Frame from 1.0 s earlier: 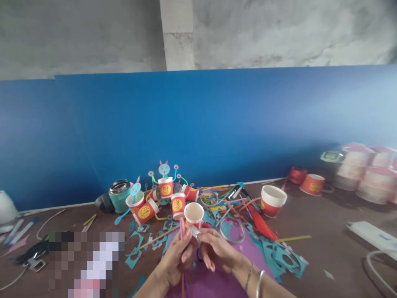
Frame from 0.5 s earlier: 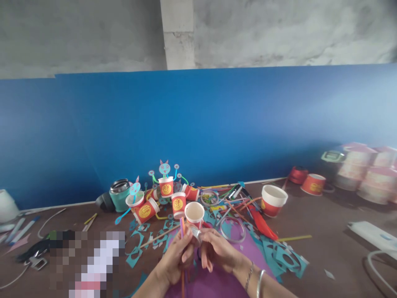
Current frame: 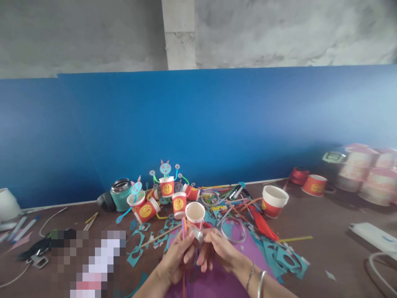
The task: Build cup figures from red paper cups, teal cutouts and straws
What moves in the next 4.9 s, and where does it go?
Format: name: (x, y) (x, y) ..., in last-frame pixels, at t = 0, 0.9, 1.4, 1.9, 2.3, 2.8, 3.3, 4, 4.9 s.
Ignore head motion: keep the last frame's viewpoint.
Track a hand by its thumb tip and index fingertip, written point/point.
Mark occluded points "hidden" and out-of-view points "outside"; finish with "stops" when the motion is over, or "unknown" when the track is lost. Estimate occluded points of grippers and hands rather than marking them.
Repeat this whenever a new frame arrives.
bunch of orange and purple straws: (184, 252) (184, 252) (183, 252) (184, 253) (184, 250) (182, 248) (175, 239) stops
small roll of clear tape: (198, 235) (198, 236) (197, 233) (198, 235) (196, 233) (196, 232) (196, 215) (199, 218) hidden
left hand: (192, 231)/(195, 242) (193, 232)/(197, 242) (191, 230)/(194, 239) (193, 232)/(195, 241) (192, 231)/(194, 240) (190, 229)/(194, 238) (194, 216)/(193, 214) (191, 211)/(188, 222) (184, 207)/(190, 210)
right hand: (202, 238)/(194, 245) (200, 234)/(195, 244) (200, 240)/(190, 240) (199, 242)/(188, 241) (201, 238)/(190, 240) (200, 238)/(188, 239) (192, 219)/(196, 229) (197, 221)/(196, 218) (208, 206)/(204, 211)

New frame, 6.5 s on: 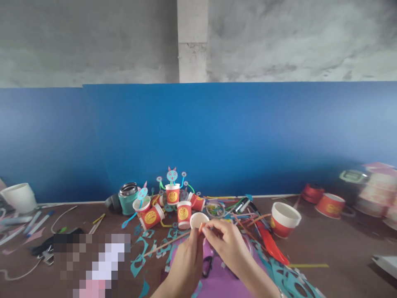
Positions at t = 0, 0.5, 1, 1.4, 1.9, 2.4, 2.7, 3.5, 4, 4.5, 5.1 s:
left hand: (201, 235)/(206, 238) (199, 237)/(205, 234) (206, 234)/(208, 247) (206, 232)/(206, 248) (203, 234)/(205, 247) (200, 233)/(203, 241) (203, 231)/(203, 245) (209, 232)/(206, 242) (210, 232)/(210, 246) (209, 230)/(211, 247) (209, 231)/(211, 240)
right hand: (204, 227)/(203, 236) (203, 227)/(207, 242) (204, 230)/(203, 234) (207, 229)/(197, 220) (208, 231)/(202, 227) (209, 233)/(202, 225) (208, 231)/(202, 227) (209, 229)/(203, 227) (209, 231)/(201, 226) (209, 231)/(203, 232) (207, 230)/(201, 224)

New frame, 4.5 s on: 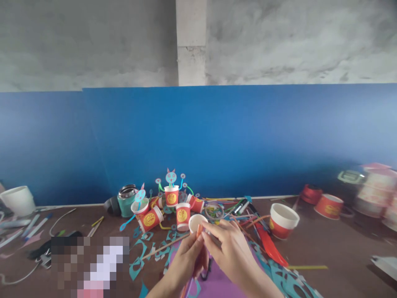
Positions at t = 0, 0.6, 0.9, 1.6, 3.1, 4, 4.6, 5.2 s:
bunch of orange and purple straws: (194, 255) (193, 254) (193, 254) (192, 250) (211, 275) (199, 269) (184, 258) (184, 255)
small roll of clear tape: hidden (209, 229) (209, 230) (209, 229) (207, 243) (207, 230) (212, 233) (213, 237)
right hand: (207, 232)/(201, 234) (205, 232)/(199, 226) (207, 232)/(200, 227) (205, 233)/(201, 222) (205, 243)/(197, 227) (207, 230)/(204, 220) (209, 234)/(205, 221) (214, 239)/(207, 228)

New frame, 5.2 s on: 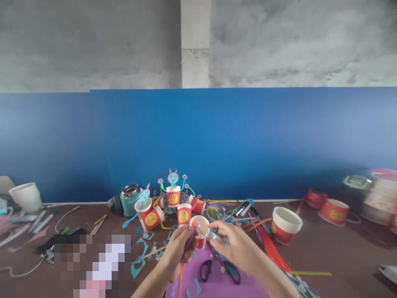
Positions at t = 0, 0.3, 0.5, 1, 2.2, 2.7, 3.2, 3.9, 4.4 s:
bunch of orange and purple straws: (185, 255) (185, 254) (188, 256) (196, 270) (184, 257) (185, 253) (185, 252) (197, 263) (195, 263)
small roll of clear tape: (214, 238) (214, 239) (212, 243) hidden (203, 240) (205, 240) (205, 239) (207, 235) (206, 234)
left hand: (196, 224)/(195, 235) (200, 227)/(200, 239) (204, 232)/(205, 245) (221, 263)/(218, 282) (200, 231)/(199, 247) (200, 229)/(199, 243) (198, 226)/(197, 236) (214, 258)/(204, 256) (213, 262)/(208, 258)

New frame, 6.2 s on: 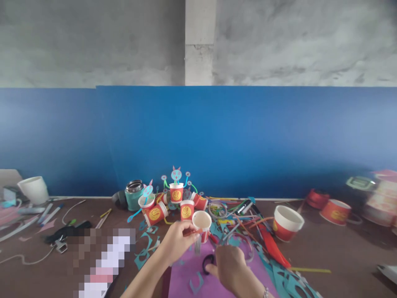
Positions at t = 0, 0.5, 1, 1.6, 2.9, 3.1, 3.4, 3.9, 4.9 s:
bunch of orange and purple straws: (184, 234) (184, 233) (182, 234) (174, 239) (191, 253) (194, 254) (201, 254) (202, 256) (202, 261)
small roll of clear tape: (198, 245) (197, 243) (197, 245) (200, 254) (197, 257) (182, 265) stops
black-handled scissors: (214, 261) (227, 258) (238, 251) (225, 251) (217, 251) (219, 245) (218, 219) stops
left hand: (198, 235)/(199, 240) (195, 235)/(197, 236) (192, 234)/(195, 236) (195, 239)/(200, 242) (196, 227)/(197, 222) (198, 228)/(198, 226) (204, 226)/(199, 225) (206, 233)/(203, 233) (207, 248)/(203, 251)
right hand: (210, 264)/(213, 262) (235, 273)/(228, 270) (250, 258)/(245, 253) (235, 262)/(225, 259) (226, 261)/(216, 250) (220, 253)/(214, 248) (210, 220)/(207, 209) (205, 228)/(203, 213) (207, 222)/(209, 213)

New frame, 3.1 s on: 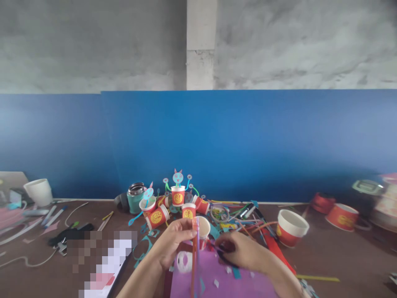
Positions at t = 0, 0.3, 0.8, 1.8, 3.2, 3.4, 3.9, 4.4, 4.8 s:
bunch of orange and purple straws: (195, 258) (203, 259) (204, 261) (203, 266) (201, 264) (206, 255) (218, 263) (206, 255) (208, 245)
black-handled scissors: (221, 249) (219, 222) (215, 224) (216, 223) (226, 269) stops
left hand: (199, 231)/(200, 230) (205, 230)/(201, 229) (208, 237)/(204, 236) (209, 253)/(205, 255) (208, 249)/(205, 248) (205, 250)/(203, 246) (204, 238)/(209, 240) (211, 236)/(213, 224) (218, 242)/(218, 245)
right hand: (222, 257)/(216, 252) (211, 224)/(209, 212) (206, 231)/(205, 216) (208, 225)/(211, 217) (206, 230)/(205, 235) (212, 222)/(210, 229) (212, 234)/(212, 241) (206, 231)/(208, 218) (206, 231)/(207, 234)

